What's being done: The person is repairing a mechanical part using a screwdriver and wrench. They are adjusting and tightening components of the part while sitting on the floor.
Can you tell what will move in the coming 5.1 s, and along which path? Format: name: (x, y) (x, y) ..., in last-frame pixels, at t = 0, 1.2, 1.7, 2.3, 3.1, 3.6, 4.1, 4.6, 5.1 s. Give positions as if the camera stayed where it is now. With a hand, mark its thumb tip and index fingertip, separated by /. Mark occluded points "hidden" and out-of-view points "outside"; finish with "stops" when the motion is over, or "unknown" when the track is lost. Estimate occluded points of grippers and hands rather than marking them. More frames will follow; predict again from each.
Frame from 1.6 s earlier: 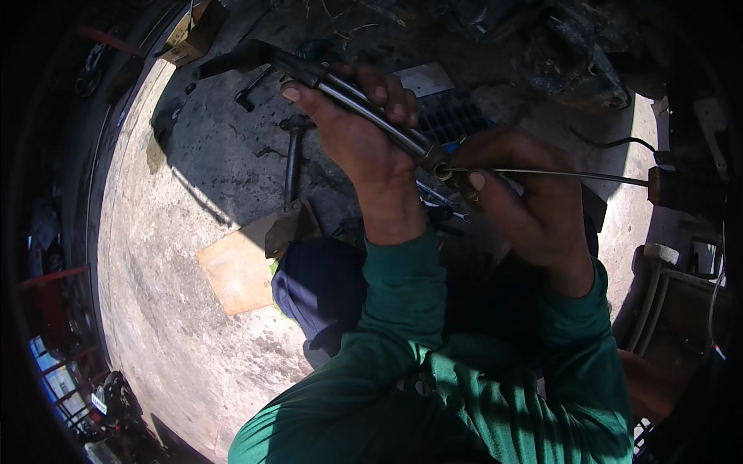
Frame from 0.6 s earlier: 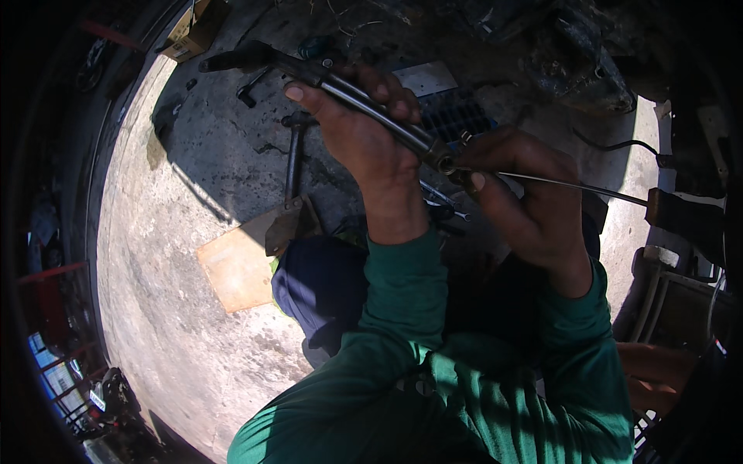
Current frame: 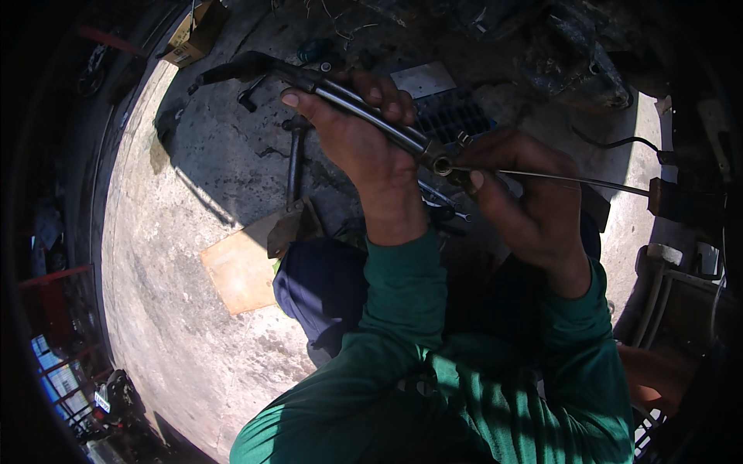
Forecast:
metal gas cutting torch: (354, 104) (358, 104) (356, 105) (354, 104) (300, 160) (351, 116) (354, 109) (337, 116) (337, 115)
long thin screwdriver: (593, 182) (591, 190) (585, 204) (583, 201) (647, 166) (649, 166) (651, 179) (615, 188) (611, 198)
left hand: (275, 107)/(345, 81) (278, 104)/(350, 84) (276, 106)/(348, 85) (275, 107)/(353, 81) (204, 173)/(290, 84) (260, 113)/(341, 81) (272, 97)/(348, 79) (249, 110)/(325, 89) (250, 110)/(323, 94)
right hand: (479, 175)/(475, 164) (479, 173)/(471, 164) (477, 178)/(476, 166) (473, 180)/(481, 168) (590, 139)/(585, 123) (574, 132)/(563, 109) (583, 154)/(554, 122) (516, 170)/(492, 152) (499, 184)/(484, 163)

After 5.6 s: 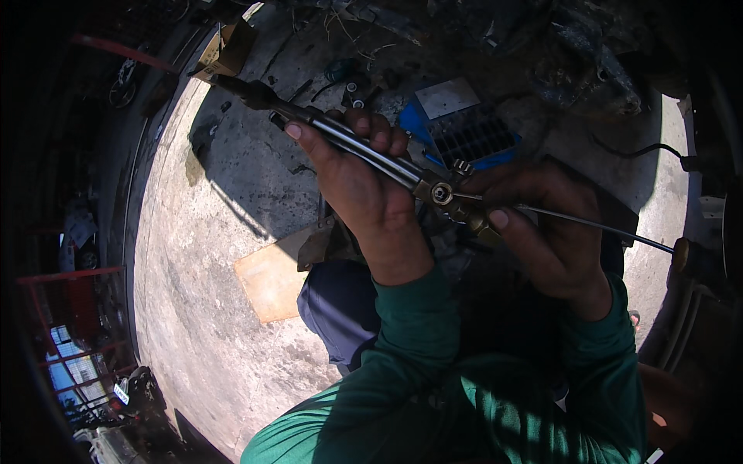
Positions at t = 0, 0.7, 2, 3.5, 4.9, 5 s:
metal gas cutting torch: (352, 140) (353, 141) (377, 134) (384, 134) stops
long thin screwdriver: (615, 231) (615, 236) (603, 180) (592, 177) (578, 157) (578, 156)
left hand: (276, 137)/(339, 124) (279, 135)/(340, 118) (307, 112)/(371, 104) (314, 110)/(378, 104) (324, 107)/(381, 109) (325, 107)/(382, 109)
right hand: (500, 214)/(493, 199) (501, 213)/(490, 195) (484, 205)/(483, 197) (479, 206)/(476, 198) (479, 200)/(478, 188) (478, 197)/(477, 186)

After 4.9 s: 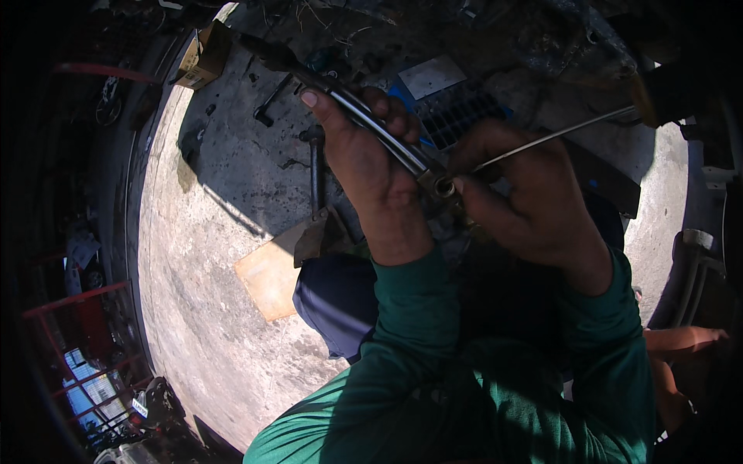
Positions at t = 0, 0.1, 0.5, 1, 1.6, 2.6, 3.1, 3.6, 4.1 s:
long thin screwdriver: (574, 128) (573, 127) (571, 118) (573, 126) (572, 118) (575, 116) (585, 132) (602, 143) (594, 140)

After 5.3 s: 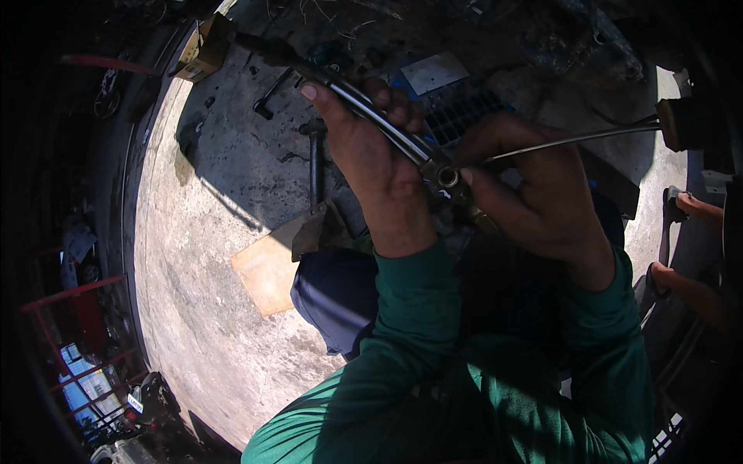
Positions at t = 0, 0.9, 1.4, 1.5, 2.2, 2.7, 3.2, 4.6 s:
metal gas cutting torch: (363, 109) (361, 112) (354, 114) (355, 114) (347, 118) stops
long thin screwdriver: (596, 136) (599, 136) (608, 135) (608, 135) (610, 125) (643, 118) (611, 197) (613, 194)
left hand: (291, 94)/(357, 81) (289, 101)/(355, 84) (277, 114)/(347, 95) (279, 114)/(343, 95) (274, 118)/(335, 95) (264, 126)/(327, 98) (253, 132)/(338, 102) (263, 129)/(324, 97)
right hand: (472, 173)/(468, 163) (474, 168)/(471, 157) (476, 160)/(481, 152) (476, 160)/(480, 153) (487, 161)/(481, 149) (519, 141)/(511, 115) (482, 180)/(476, 165) (479, 176)/(483, 164)

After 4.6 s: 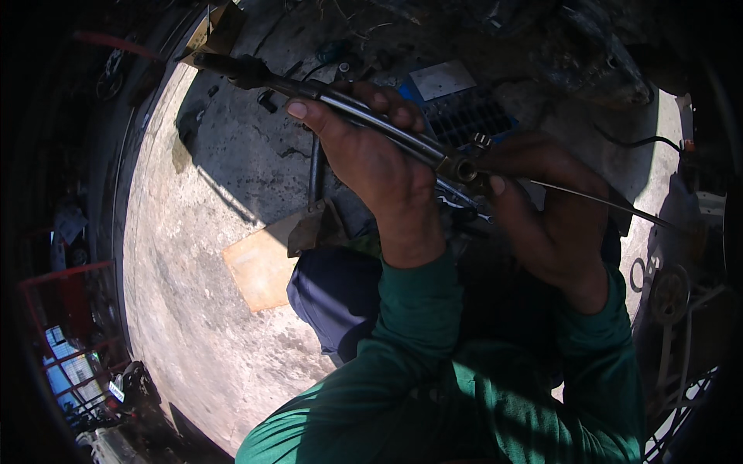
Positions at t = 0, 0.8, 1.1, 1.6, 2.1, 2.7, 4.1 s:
long thin screwdriver: (618, 206) (616, 209) (617, 210) (614, 208) (617, 212) (648, 199) (620, 239)
right hand: (495, 181)/(501, 171) (496, 177)/(502, 171) (495, 179)/(502, 171) (493, 176)/(499, 169) (493, 174)/(499, 167) (519, 169)/(515, 155) (500, 193)/(502, 181)

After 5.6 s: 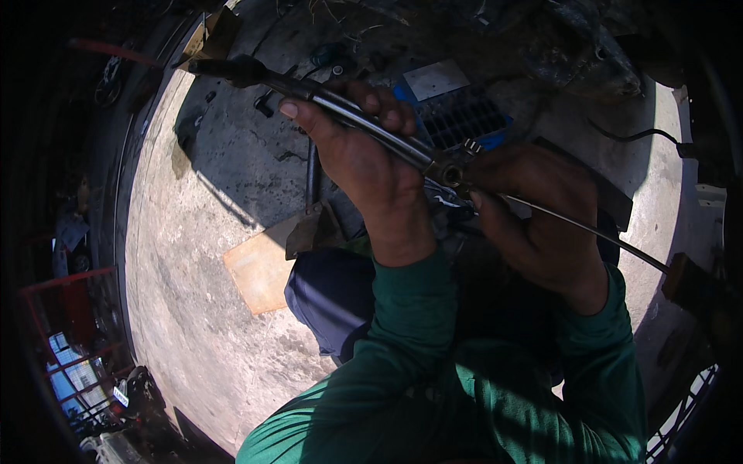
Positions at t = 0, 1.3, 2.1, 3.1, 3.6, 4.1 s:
metal gas cutting torch: (353, 116) (351, 115) (352, 115) (360, 116) (376, 112) (381, 109)
long thin screwdriver: (607, 238) (603, 232) (600, 234) (630, 208) (621, 184) (620, 190)
left hand: (273, 116)/(348, 92) (275, 119)/(342, 89) (274, 120)/(341, 93) (287, 107)/(352, 86) (307, 89)/(365, 73) (307, 87)/(370, 68)
right hand: (479, 195)/(491, 184) (478, 192)/(485, 181) (475, 192)/(484, 177) (493, 178)/(495, 166) (490, 181)/(496, 176) (489, 186)/(495, 179)

